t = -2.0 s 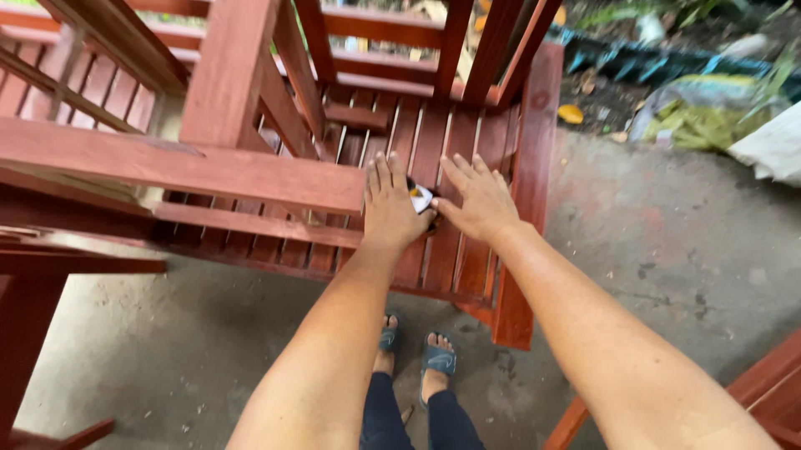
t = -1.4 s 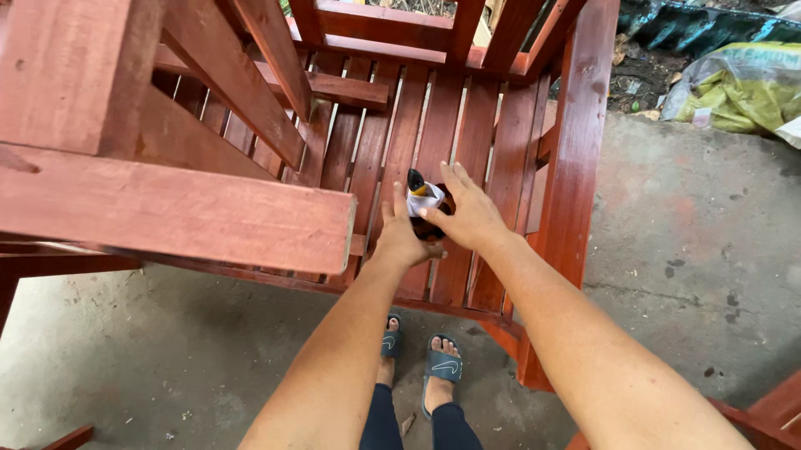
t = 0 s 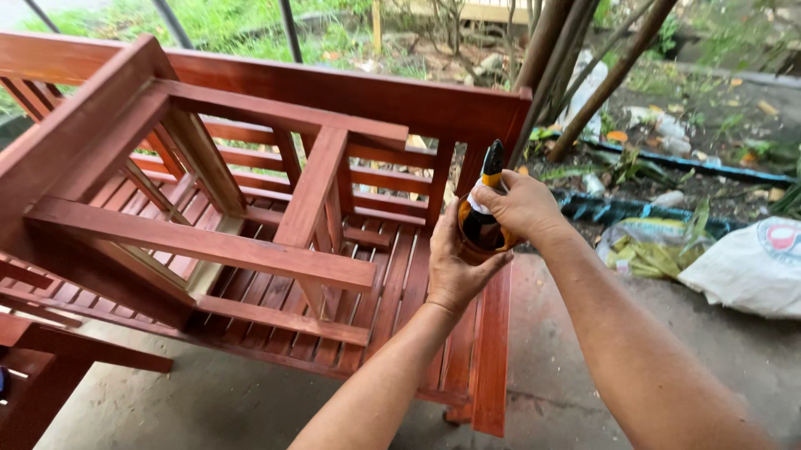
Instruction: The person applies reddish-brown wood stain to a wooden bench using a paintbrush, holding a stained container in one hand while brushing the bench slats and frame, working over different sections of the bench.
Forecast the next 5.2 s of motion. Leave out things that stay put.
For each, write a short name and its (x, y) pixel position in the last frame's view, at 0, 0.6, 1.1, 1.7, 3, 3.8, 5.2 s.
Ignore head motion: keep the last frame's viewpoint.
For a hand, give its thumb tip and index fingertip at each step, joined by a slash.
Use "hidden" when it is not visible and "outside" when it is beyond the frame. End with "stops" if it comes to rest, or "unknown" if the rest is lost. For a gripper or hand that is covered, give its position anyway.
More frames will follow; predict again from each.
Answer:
stained plastic container: (483, 234) (357, 188) (80, 166) (15, 111) outside outside outside
cloth-wrapped paintbrush with black and yellow handle: (484, 194) (392, 144) (148, 145) (29, 81) (31, 14) (13, 12) (189, 1)
left hand: (510, 256)/(450, 197) (414, 207)/(362, 159) (209, 210)/(163, 129) (152, 163)/(142, 112) (116, 91)/(129, 47) (103, 77)/(126, 35) (63, 76)/(105, 22)
right hand: (476, 191)/(486, 185) (381, 137)/(386, 141) (153, 173)/(145, 146) (70, 111)/(30, 88) (72, 39)/(29, 21) (51, 37)/(18, 20) outside

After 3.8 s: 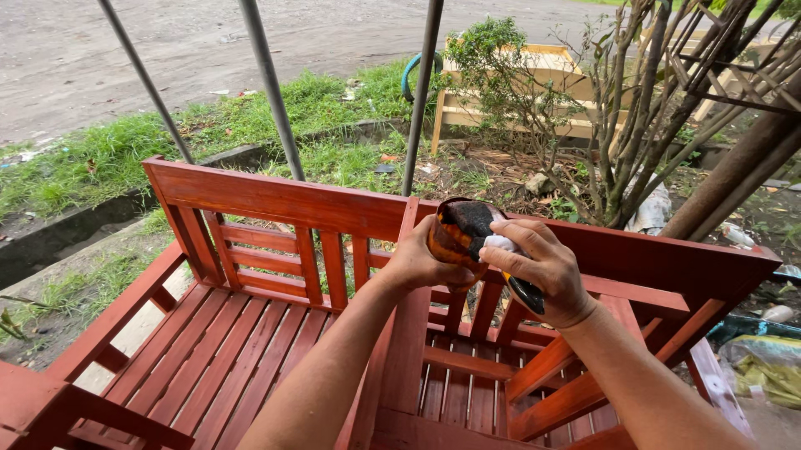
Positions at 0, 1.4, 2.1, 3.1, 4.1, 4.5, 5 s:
stained plastic container: (462, 238) (453, 240) (378, 183) (390, 191) (369, 200) (382, 213) (393, 252)
cloth-wrapped paintbrush with black and yellow handle: (499, 252) (545, 207) (486, 250) (461, 280) (458, 233) (453, 266) (447, 338)
left hand: (469, 274)/(459, 224) (440, 276)/(447, 215) (392, 217)/(368, 171) (406, 224)/(378, 178) (395, 239)/(350, 190) (409, 253)/(361, 199) (417, 303)/(373, 232)
right hand: (492, 261)/(485, 253) (570, 193)/(563, 183) (502, 240)/(501, 237) (471, 268)/(469, 264) (466, 221)/(469, 220) (462, 254)/(465, 249) (459, 327)/(460, 320)

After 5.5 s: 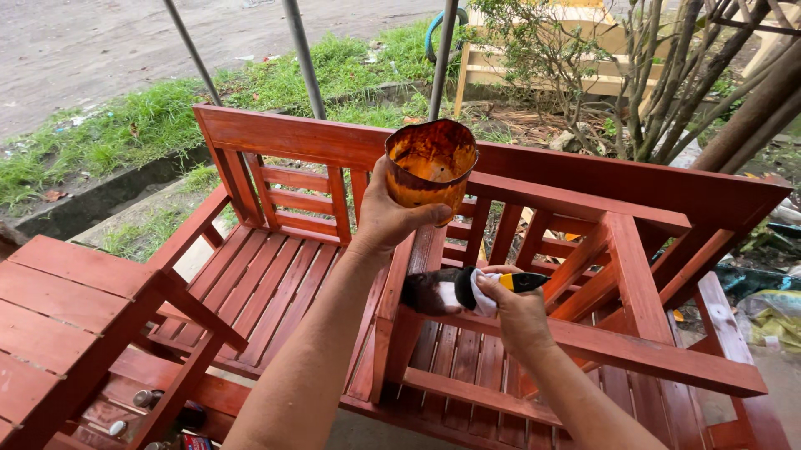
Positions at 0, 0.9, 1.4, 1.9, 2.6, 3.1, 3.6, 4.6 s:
stained plastic container: (429, 170) (401, 132) (427, 124) (474, 108) (565, 115) (604, 132) (611, 134) (478, 99)
cloth-wrapped paintbrush with black and yellow handle: (471, 289) (486, 180) (485, 160) (522, 177) (650, 204) (716, 220) (776, 225) (510, 175)
left hand: (448, 209)/(413, 153) (423, 162)/(383, 121) (442, 156)/(408, 110) (481, 142)/(453, 91) (578, 151)/(547, 100) (619, 166)/(580, 111) (626, 169)/(588, 115) (490, 133)/(461, 80)
right hand: (483, 276)/(483, 271) (493, 169)/(496, 166) (492, 149)/(499, 148) (529, 169)/(534, 167) (659, 195)/(669, 193) (725, 207)/(735, 205) (786, 214)/(794, 214) (519, 166)/(523, 164)

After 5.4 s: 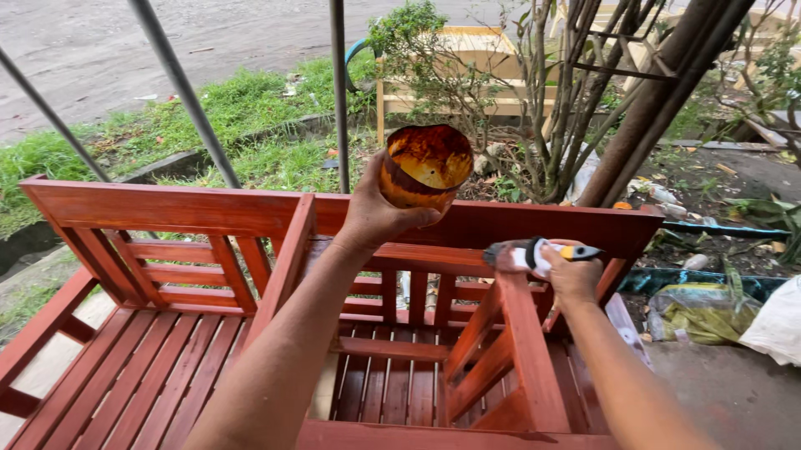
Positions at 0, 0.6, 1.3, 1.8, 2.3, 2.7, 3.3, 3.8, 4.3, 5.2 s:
stained plastic container: (424, 171) (507, 185) (401, 160) (327, 172) (357, 171) (409, 186) (423, 187) (417, 182) (387, 181) (347, 180)
cloth-wrapped paintbrush with black and yellow handle: (537, 255) (640, 278) (500, 284) (360, 296) (403, 292) (471, 297) (463, 304) (469, 298) (434, 287) (375, 292)
left hand: (438, 215)/(404, 150) (519, 230)/(480, 161) (422, 204)/(380, 141) (350, 213)/(306, 156) (377, 215)/(339, 159) (427, 228)/(388, 167) (441, 233)/(405, 171) (434, 226)/(393, 161) (403, 224)/(365, 157) (367, 221)/(328, 157)
right hand: (544, 247)/(550, 241) (649, 269)/(658, 266) (503, 293)/(490, 281) (379, 318)/(376, 321) (413, 319)/(418, 321) (476, 323)/(480, 326) (467, 330)/(460, 329) (462, 319)/(460, 321) (427, 312)/(423, 311) (381, 322)/(381, 325)

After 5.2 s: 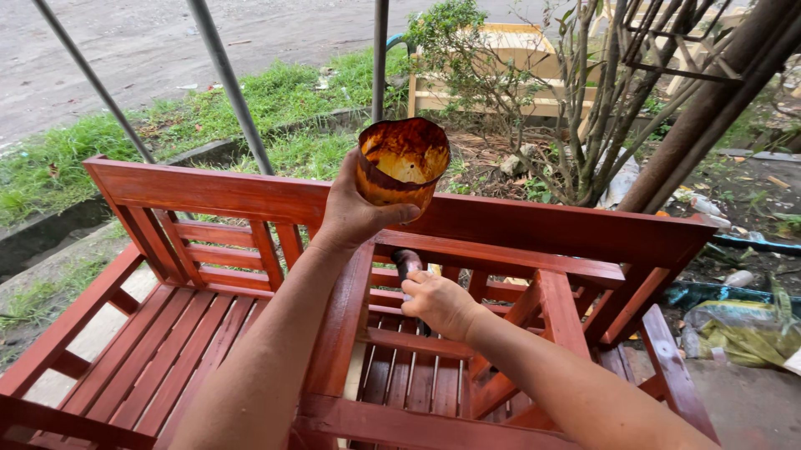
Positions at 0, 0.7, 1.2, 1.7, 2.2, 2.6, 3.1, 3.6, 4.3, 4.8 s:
stained plastic container: (400, 167) (487, 182) (494, 188) (512, 206) (524, 213) (525, 219) (531, 221) (569, 207) (589, 215) (629, 229)
cloth-wrapped paintbrush with black and yellow handle: (414, 283) (511, 276) (499, 295) (521, 339) (539, 372) (541, 351) (550, 298) (643, 310) (602, 313) (635, 309)
left hand: (419, 209)/(382, 145) (498, 228)/(464, 162) (507, 234)/(473, 166) (521, 251)/(486, 178) (534, 260)/(496, 186) (538, 264)/(496, 192) (548, 267)/(502, 195) (582, 254)/(542, 181) (615, 262)/(560, 198) (665, 276)/(593, 208)
right hand: (419, 312)/(419, 315) (504, 296)/(497, 296) (508, 310)/(506, 312) (523, 332)/(520, 330) (529, 363)/(527, 354) (532, 350)/(525, 333) (547, 294)/(547, 281) (645, 329)/(640, 322) (621, 340)/(619, 340) (649, 335)/(649, 337)

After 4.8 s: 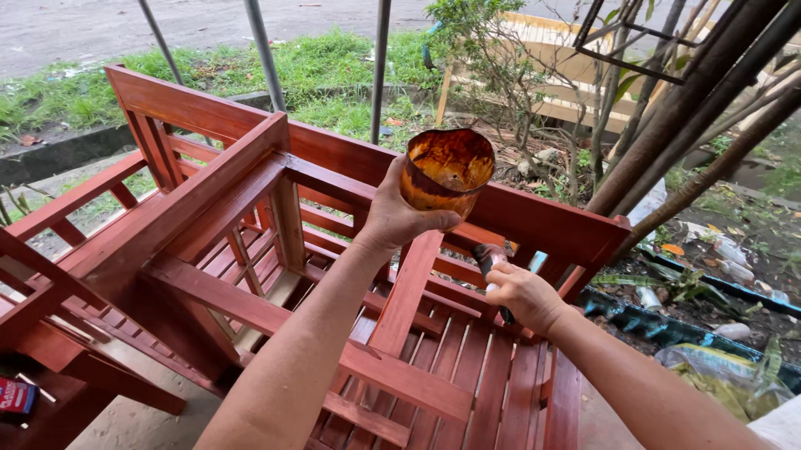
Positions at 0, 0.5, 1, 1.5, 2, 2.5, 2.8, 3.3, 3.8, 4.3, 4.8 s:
stained plastic container: (447, 175) (448, 177) (450, 179) (479, 180) (428, 156) (437, 158) (439, 153) (332, 109) (255, 97) (308, 108) (390, 138)
cloth-wrapped paintbrush with black and yellow handle: (496, 278) (467, 276) (491, 276) (526, 284) (476, 211) (534, 241) (554, 223) (411, 193) (313, 155) (397, 191) (540, 243)
left hand: (459, 219)/(430, 155) (458, 222)/(430, 157) (460, 221)/(433, 159) (488, 222)/(463, 159) (440, 196)/(410, 138) (449, 198)/(420, 139) (450, 193)/(419, 133) (335, 147)/(319, 88) (256, 135)/(243, 80) (308, 146)/(302, 90) (386, 178)/(378, 116)
right hand: (501, 303)/(499, 304) (475, 304)/(477, 304) (500, 301)/(497, 301) (531, 312)/(524, 312) (478, 204)/(490, 199) (537, 231)/(548, 229) (556, 215)/(564, 212) (407, 183)/(413, 181) (308, 143)/(316, 142) (399, 182)/(408, 178) (541, 233)/(552, 230)

